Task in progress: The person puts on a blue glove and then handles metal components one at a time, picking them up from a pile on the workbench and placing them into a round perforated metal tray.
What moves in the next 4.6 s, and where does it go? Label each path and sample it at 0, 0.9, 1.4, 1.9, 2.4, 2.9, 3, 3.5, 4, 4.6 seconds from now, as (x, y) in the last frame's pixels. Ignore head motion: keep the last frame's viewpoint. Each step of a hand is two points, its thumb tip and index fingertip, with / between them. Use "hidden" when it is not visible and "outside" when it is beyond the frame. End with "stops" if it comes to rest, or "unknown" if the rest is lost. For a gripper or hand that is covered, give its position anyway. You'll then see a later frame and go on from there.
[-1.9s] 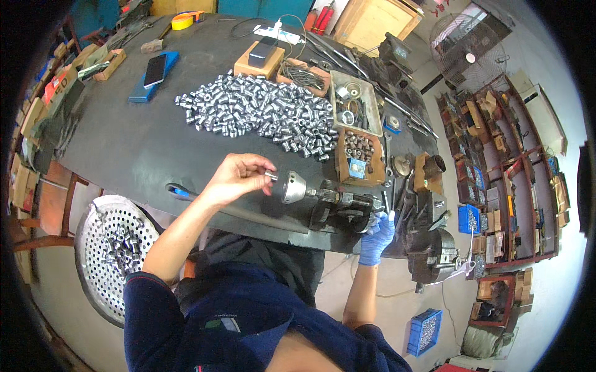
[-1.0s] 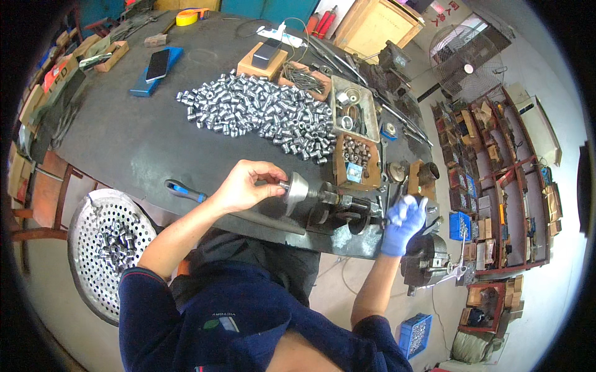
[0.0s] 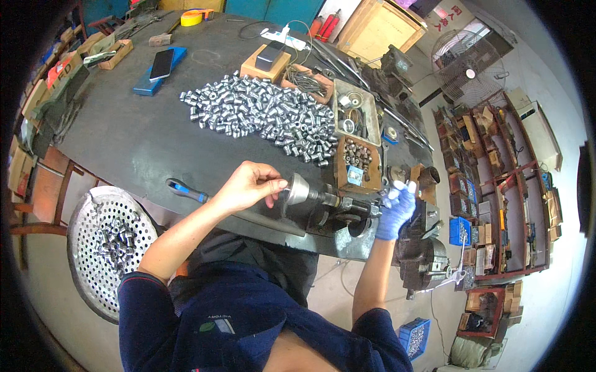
small chrome fitting: (284, 186) (165, 199) hidden hidden hidden hidden hidden hidden hidden hidden
small chrome fitting: hidden hidden hidden (223, 131) (285, 184) stops
crank handle of bench threading tool: (397, 193) (404, 214) (378, 215) (378, 219) (379, 223) (379, 234) (383, 237) (391, 233) (397, 192) (380, 235)
left hand: (284, 185)/(282, 187) (162, 200)/(164, 199) (172, 158)/(167, 150) (228, 139)/(230, 131) (281, 189)/(287, 182) (282, 191)/(289, 184) (283, 192)/(289, 184) (283, 184)/(287, 185) (282, 188)/(284, 178) (282, 185)/(282, 183)
right hand: (413, 189)/(399, 187) (426, 213)/(410, 208) (387, 209)/(374, 206) (384, 214)/(374, 209) (391, 219)/(378, 218) (397, 227)/(381, 228) (402, 228)/(384, 229) (413, 224)/(393, 224) (416, 184)/(402, 185) (394, 228)/(379, 229)

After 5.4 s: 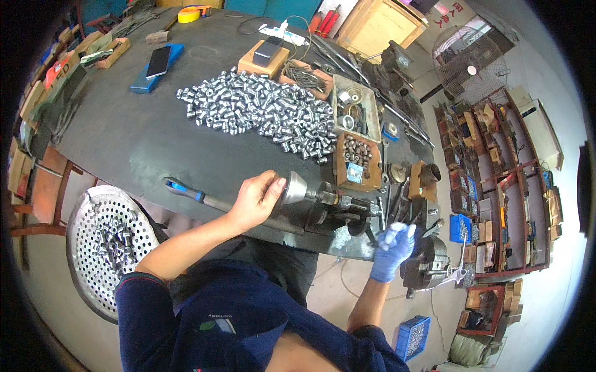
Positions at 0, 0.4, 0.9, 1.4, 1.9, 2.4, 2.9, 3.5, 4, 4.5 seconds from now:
small chrome fitting: (281, 185) (284, 184) (281, 184) (278, 184) (131, 216) hidden hidden hidden hidden hidden
small chrome fitting: hidden hidden hidden hidden hidden hidden (210, 129) (216, 149) (283, 184) (282, 185)
crank handle of bench threading tool: (394, 235) (397, 187) (404, 225) (387, 187) (377, 233) (377, 213) (377, 216) (379, 216) (381, 218) (395, 231)
left hand: (284, 181)/(273, 191) (283, 178)/(274, 190) (284, 173)/(279, 192) (279, 173)/(275, 190) (128, 218)/(128, 219) (183, 159)/(180, 151) (215, 141)/(213, 135) (216, 152)/(220, 143) (279, 186)/(283, 180) (279, 189)/(284, 180)
right hand: (414, 228)/(396, 227) (415, 179)/(400, 180) (424, 222)/(405, 218) (398, 181)/(385, 183) (396, 225)/(380, 225) (385, 209)/(376, 211) (385, 212)/(375, 214) (387, 212)/(377, 212) (388, 214)/(377, 210) (417, 224)/(397, 223)

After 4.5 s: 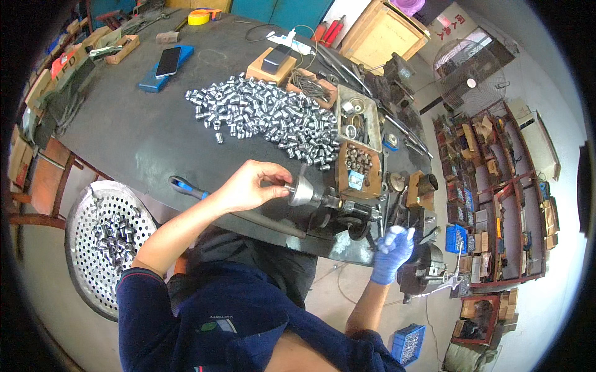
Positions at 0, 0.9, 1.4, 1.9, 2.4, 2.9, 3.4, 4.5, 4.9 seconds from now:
small chrome fitting: (289, 188) (287, 189) (289, 187) (272, 179) (250, 184) (240, 195) (253, 241) (228, 239) (222, 245)
metal air blow gun: (454, 280) (454, 280) (454, 280) (454, 280) (454, 280) (482, 286) (328, 300) (297, 272) (286, 260)
crank handle of bench threading tool: (393, 238) (400, 236) (396, 199) (378, 230) (342, 241) stops
left hand: (286, 192)/(290, 184) (290, 176)/(287, 180) (290, 177)/(287, 181) (275, 172)/(275, 175) (246, 182)/(249, 170) (237, 204)/(242, 188) (253, 251)/(253, 238) (233, 243)/(230, 244) (226, 250)/(219, 247)
right hand: (414, 231)/(396, 229) (424, 230)/(407, 225) (419, 194)/(404, 192) (412, 228)/(396, 224) (445, 294)/(448, 293) (479, 290)/(472, 285) (318, 312)/(320, 309) (287, 289)/(286, 281) (282, 278)/(282, 277)

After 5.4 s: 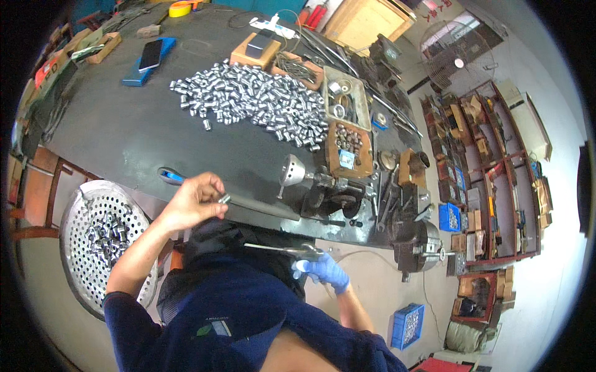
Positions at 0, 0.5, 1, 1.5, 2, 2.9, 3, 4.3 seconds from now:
small chrome fitting: (224, 198) (278, 167) (286, 169) (284, 168) (284, 169) (283, 169) (283, 170) hidden
metal air blow gun: (304, 252) (259, 239) stops
crank handle of bench threading tool: (336, 223) (336, 223) (365, 224) (380, 219) (395, 182) (382, 173) (386, 173) (375, 222)
left hand: (226, 208)/(224, 194) (273, 169)/(278, 162) (279, 170)/(285, 165) (280, 174)/(285, 168) (278, 174)/(281, 164) (280, 168)/(282, 165) (280, 167)/(282, 164) (134, 178)/(131, 175)
right hand: (295, 263)/(291, 256) (274, 256)/(278, 246) (391, 212)/(376, 206) (400, 212)/(382, 208) (417, 172)/(401, 170) (393, 167)/(380, 166) (398, 165)/(384, 164) (393, 214)/(376, 209)

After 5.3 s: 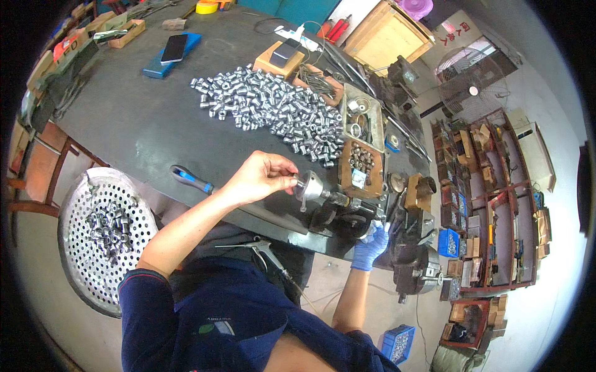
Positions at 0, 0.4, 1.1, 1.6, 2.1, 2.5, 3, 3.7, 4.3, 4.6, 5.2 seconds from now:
small chrome fitting: (299, 182) (299, 182) (300, 184) (301, 183) (299, 183) (275, 177) hidden hidden hidden hidden hidden
small chrome fitting: hidden hidden hidden hidden hidden hidden hidden (210, 112) (210, 143) (300, 182) (298, 183)
crank handle of bench threading tool: (377, 230) (378, 240) (386, 198) (378, 205) (393, 243) (389, 196) (388, 244) (377, 226) (377, 228) (378, 228) (389, 240)
left hand: (294, 184)/(299, 176) (294, 188)/(300, 178) (296, 191)/(301, 178) (296, 187)/(299, 181) (293, 183)/(293, 178) (270, 173)/(270, 170) (98, 211)/(94, 209) (205, 123)/(207, 116) (219, 151)/(217, 151) (295, 181)/(301, 177) (295, 185)/(301, 175)
right hand: (390, 224)/(379, 220) (396, 235)/(381, 230) (400, 193)/(384, 191) (386, 197)/(375, 196) (414, 240)/(398, 233) (400, 190)/(388, 189) (408, 242)/(392, 234) (386, 222)/(376, 216) (386, 222)/(377, 220) (388, 224)/(378, 222) (410, 236)/(393, 231)

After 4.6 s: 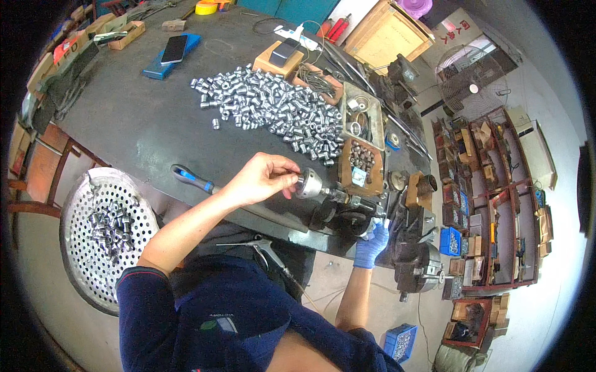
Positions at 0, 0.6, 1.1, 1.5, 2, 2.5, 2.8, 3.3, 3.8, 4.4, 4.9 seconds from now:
small chrome fitting: (300, 179) (297, 181) (298, 181) (300, 181) (298, 181) (297, 182) (296, 182) (176, 176) (95, 201) hidden hidden
small chrome fitting: (216, 124) (216, 124) (216, 124) (216, 124) (216, 124) (216, 124) (216, 124) (216, 124) (216, 124) (218, 126) (299, 180)
crank handle of bench threading tool: (379, 226) (390, 238) (388, 193) (378, 211) (378, 227) (396, 194) (380, 236) (405, 204) (377, 233) (376, 227) (378, 227)
left hand: (295, 179)/(300, 175) (295, 183)/(300, 173) (293, 186)/(298, 176) (296, 185)/(299, 178) (296, 184)/(298, 178) (298, 177)/(295, 177) (295, 175)/(293, 175) (170, 174)/(171, 174) (97, 203)/(93, 201) (224, 134)/(223, 129) (294, 184)/(298, 176)
right hand: (388, 222)/(378, 220) (410, 234)/(393, 229) (401, 188)/(388, 184) (382, 206)/(373, 202) (385, 222)/(377, 220) (414, 188)/(400, 185) (398, 228)/(384, 224) (421, 199)/(410, 198) (393, 225)/(381, 225) stops

